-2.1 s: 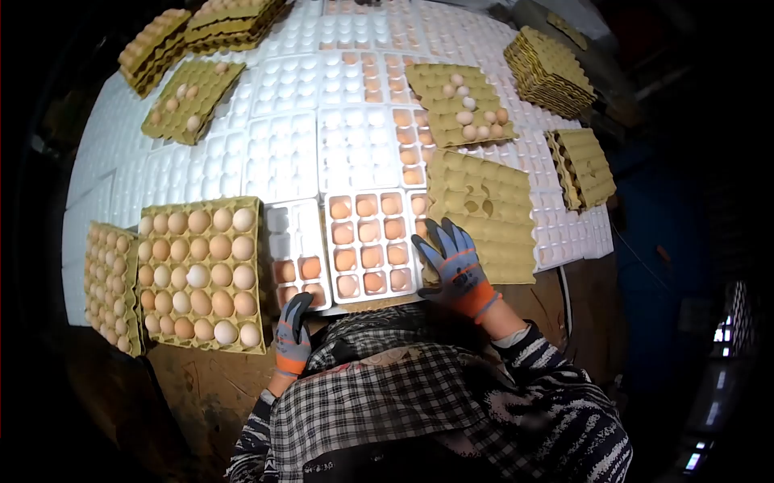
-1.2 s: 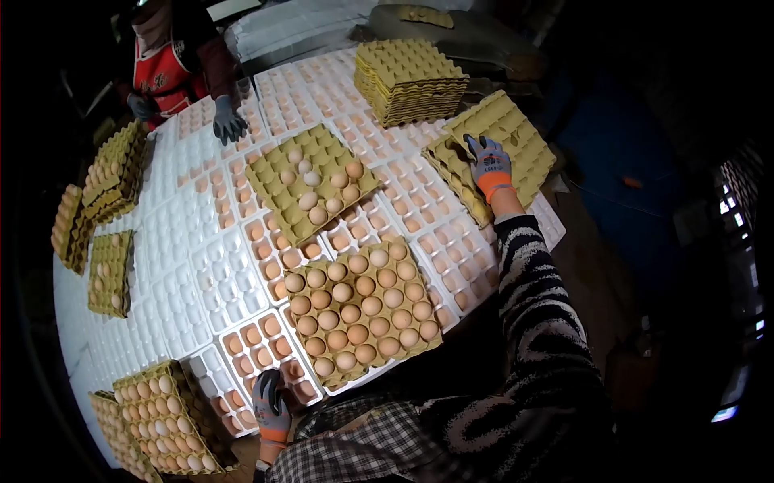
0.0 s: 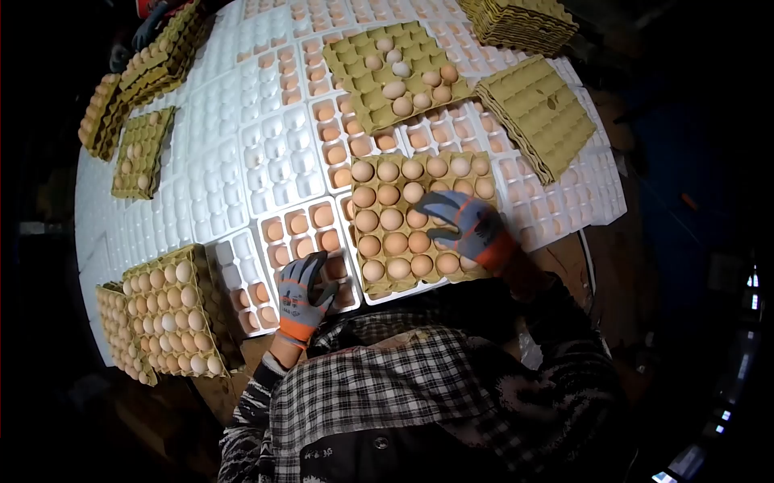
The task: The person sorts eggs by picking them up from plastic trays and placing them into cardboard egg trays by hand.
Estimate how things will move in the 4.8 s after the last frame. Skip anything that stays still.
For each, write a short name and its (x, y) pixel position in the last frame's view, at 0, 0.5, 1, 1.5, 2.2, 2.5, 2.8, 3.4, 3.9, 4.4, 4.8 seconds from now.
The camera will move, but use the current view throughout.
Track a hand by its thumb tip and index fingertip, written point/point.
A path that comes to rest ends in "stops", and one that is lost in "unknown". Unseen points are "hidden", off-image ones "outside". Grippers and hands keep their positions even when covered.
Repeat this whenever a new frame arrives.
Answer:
handful of brown eggs: hidden (338, 256) (359, 217) (283, 267) hidden hidden hidden hidden hidden hidden hidden
handful of brown eggs: hidden (425, 247) (418, 218) (356, 225) (222, 250) hidden hidden hidden hidden hidden hidden
handful of brown eggs: hidden hidden hidden hidden hidden hidden hidden hidden (365, 171) (360, 168) (298, 218)
handful of brown eggs: hidden hidden hidden hidden hidden hidden hidden hidden (425, 223) (390, 153) (373, 153)
left hand: (336, 290)/(326, 258) (354, 268)/(354, 241) (353, 232)/(359, 202) (282, 275)/(287, 255) (246, 289)/(228, 273) (244, 288)/(217, 271) (226, 224)/(213, 202) (364, 228)/(364, 195) (372, 199)/(371, 177) (356, 182)/(353, 152) (282, 211)/(304, 206)
right hand: (435, 229)/(428, 194) (403, 264)/(404, 240) (409, 231)/(398, 212) (356, 242)/(352, 218) (225, 260)/(219, 246) (215, 238)/(210, 222) (250, 207)/(239, 191) (424, 284)/(413, 267) (426, 252)/(426, 229) (396, 170)/(389, 156) (403, 148)/(369, 147)

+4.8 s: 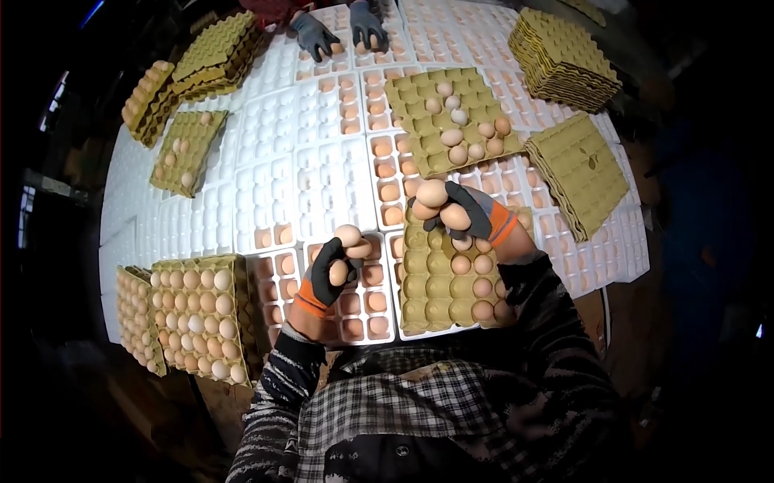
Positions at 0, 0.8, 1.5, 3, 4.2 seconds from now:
handful of brown eggs: (348, 250) (304, 218) hidden hidden hidden
handful of brown eggs: (437, 204) (340, 219) hidden hidden hidden
handful of brown eggs: hidden hidden hidden (489, 214) (306, 177)
handful of brown eggs: hidden hidden (484, 225) (507, 218) (351, 168)
left hand: (335, 241)/(355, 239) (308, 209)/(306, 186) (361, 205)/(370, 180) (489, 220)/(487, 203) (304, 184)/(301, 167)
right hand: (467, 205)/(431, 196) (345, 224)/(345, 212) (475, 231)/(471, 211) (516, 222)/(514, 210) (352, 174)/(349, 156)

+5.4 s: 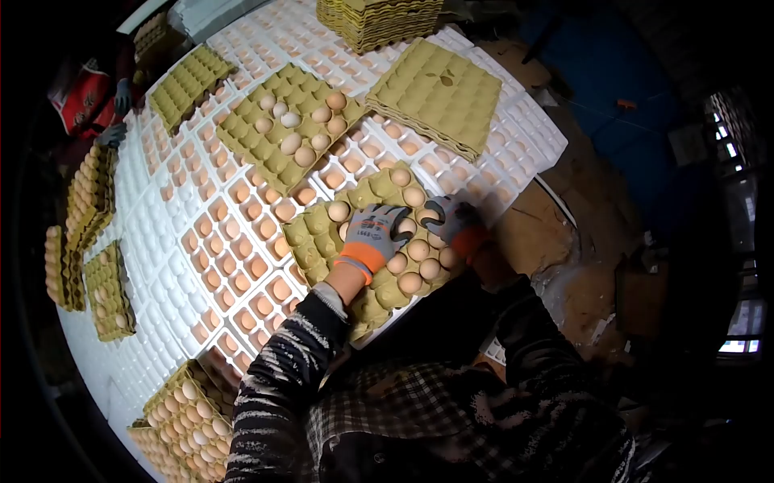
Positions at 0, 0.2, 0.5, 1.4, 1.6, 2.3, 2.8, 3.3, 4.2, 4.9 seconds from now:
handful of brown eggs: (405, 227) (405, 226) (385, 238) (418, 244) (333, 258) (161, 243) hidden hidden hidden hidden
handful of brown eggs: (429, 217) (440, 206) (416, 197) (457, 201) (385, 193) (175, 201) (178, 192) hidden hidden hidden
brown egg: hidden hidden hidden (409, 283) (409, 283) hidden hidden hidden (402, 271) (226, 335)
pair of brown eggs: hidden hidden hidden (436, 269) (436, 269) (436, 269) (436, 269) (436, 269) (456, 253) (240, 283)
left hand: (404, 241)/(400, 211) (399, 235)/(399, 209) (396, 238)/(394, 219) (408, 256)/(406, 235) (329, 262)/(331, 246) (162, 246)/(156, 243) (157, 210)/(146, 198) (184, 198)/(176, 179) (403, 284)/(395, 259) (232, 344)/(216, 328)
right hand: (428, 222)/(434, 202) (446, 211)/(441, 189) (421, 207)/(413, 183) (461, 211)/(439, 201) (385, 212)/(363, 198) (177, 213)/(175, 204) (178, 195)/(175, 188) (362, 201)/(361, 179) (466, 266)/(457, 237) (229, 307)/(219, 286)

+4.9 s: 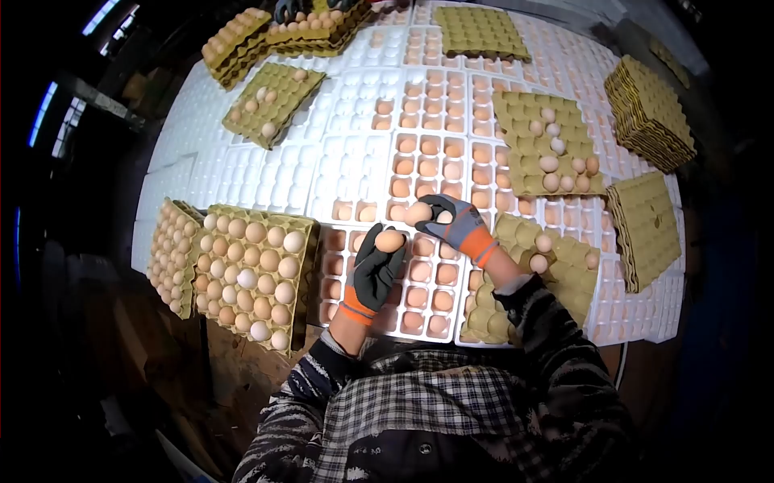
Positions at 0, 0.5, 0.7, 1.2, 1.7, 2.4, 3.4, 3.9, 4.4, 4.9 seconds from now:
cardboard egg tray with yolk stain: (532, 280) (532, 280) (532, 280) (532, 280) (532, 280) (532, 280) (541, 287) (683, 227) (669, 223) (654, 227)
brown egg: (388, 240) (351, 189) hidden hidden hidden hidden hidden hidden hidden hidden
pair of brown eggs: (428, 215) (371, 177) (366, 187) hidden hidden hidden hidden hidden hidden hidden
pair of pale eggs: (541, 252) (541, 252) (541, 252) (541, 252) (545, 241) (532, 162) (543, 175) stops
brown egg: (591, 260) (591, 260) (591, 260) (591, 260) (584, 270) (592, 233) hidden hidden hidden hidden
left hand: (389, 253)/(385, 227) (350, 199)/(345, 177) (352, 200)/(348, 177) (499, 245)/(518, 221) (538, 254)/(555, 239) (536, 168)/(541, 146) (479, 285)/(479, 252) (519, 268)/(518, 230) (429, 312)/(426, 280) (406, 345)/(402, 319)
right hand: (419, 226)/(422, 203) (359, 172)/(352, 156) (369, 188)/(362, 168) (540, 278)/(537, 259) (595, 277)/(598, 264) (604, 243)/(609, 228) (576, 303)/(598, 283) (688, 274)/(685, 264) (638, 243)/(653, 216) (622, 253)/(639, 228)

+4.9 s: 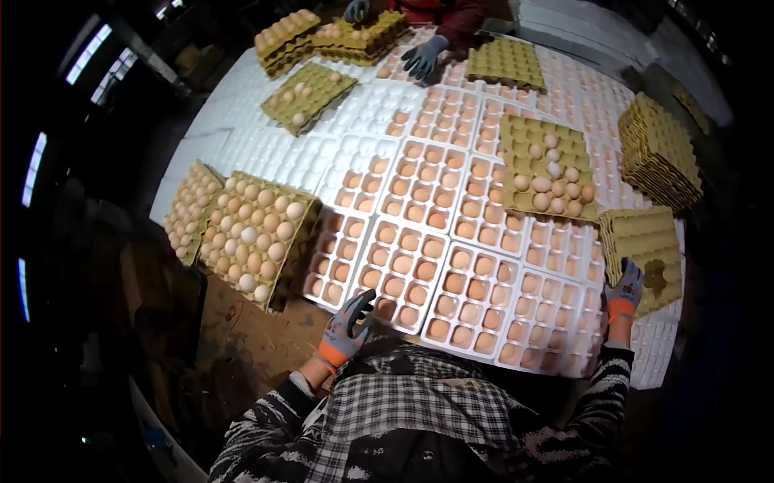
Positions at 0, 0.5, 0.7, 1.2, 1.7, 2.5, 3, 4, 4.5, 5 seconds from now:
cardboard egg tray with yolk stain: (643, 258) (630, 282) stops
stacked cardboard trays of eggs: (252, 235) (254, 237) (280, 239) (272, 241) (283, 223) (382, 232) stops
white egg: (248, 234) (249, 235) (275, 237) (261, 238) (276, 225) (382, 222) (416, 205) hidden hidden hidden
handful of brown eggs: hidden hidden hidden hidden hidden hidden hidden (293, 230) (308, 203) (296, 187)
handful of brown eggs: hidden hidden hidden hidden hidden hidden hidden (317, 250) (329, 226) (331, 219)
left hand: (370, 320)/(370, 294) (193, 248)/(186, 237) (210, 218)/(216, 211) (222, 231)/(235, 223) (224, 207)/(242, 205) (310, 196)/(317, 180) (280, 220)/(286, 202) (287, 238)/(300, 215) (305, 213)/(314, 191) (287, 189)/(304, 182)
right hand: (609, 284)/(629, 260) (602, 286)/(622, 269) (529, 233)/(554, 208) (278, 265)/(275, 254) (301, 249)/(301, 232) (383, 232)/(409, 206) (422, 206)/(432, 194) (313, 261)/(317, 248) (320, 232)/(339, 208) (324, 234)/(340, 215)

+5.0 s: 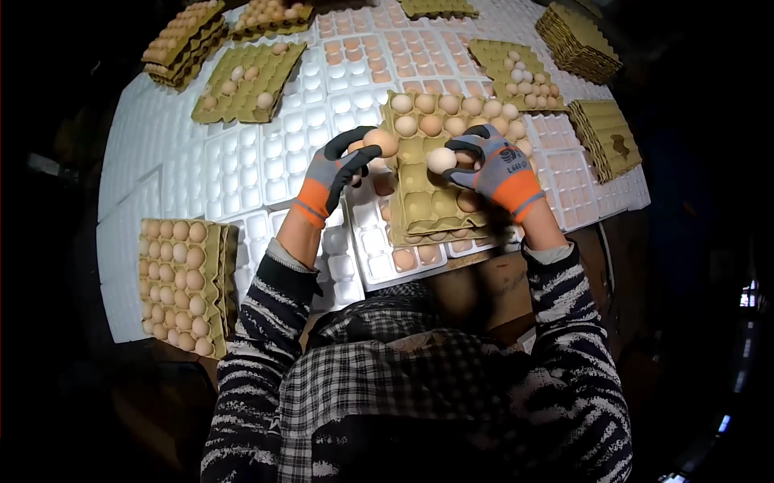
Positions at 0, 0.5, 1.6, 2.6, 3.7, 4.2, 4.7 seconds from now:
handful of brown eggs: (373, 147) (300, 302) hidden hidden hidden hidden hidden
handful of brown eggs: (447, 159) (345, 289) hidden hidden hidden hidden hidden
handful of brown eggs: hidden hidden hidden (447, 125) (281, 247) hidden hidden
handful of brown eggs: hidden hidden (501, 198) (488, 124) (333, 251) hidden hidden
pale brown egg: hidden hidden hidden hidden (406, 125) (406, 125) (391, 110)
brown egg: hidden hidden hidden hidden hidden (449, 123) (477, 114)
left hand: (371, 151)/(373, 141) (304, 321)/(300, 295) (380, 244)/(389, 213) (452, 163)/(460, 139) (286, 247)/(280, 224) (311, 207)/(312, 186) (394, 112)/(399, 95)
right hand: (452, 177)/(453, 152) (352, 299)/(341, 284) (511, 207)/(508, 184) (502, 137)/(492, 111) (329, 250)/(326, 232) (338, 214)/(329, 189) (477, 119)/(475, 100)

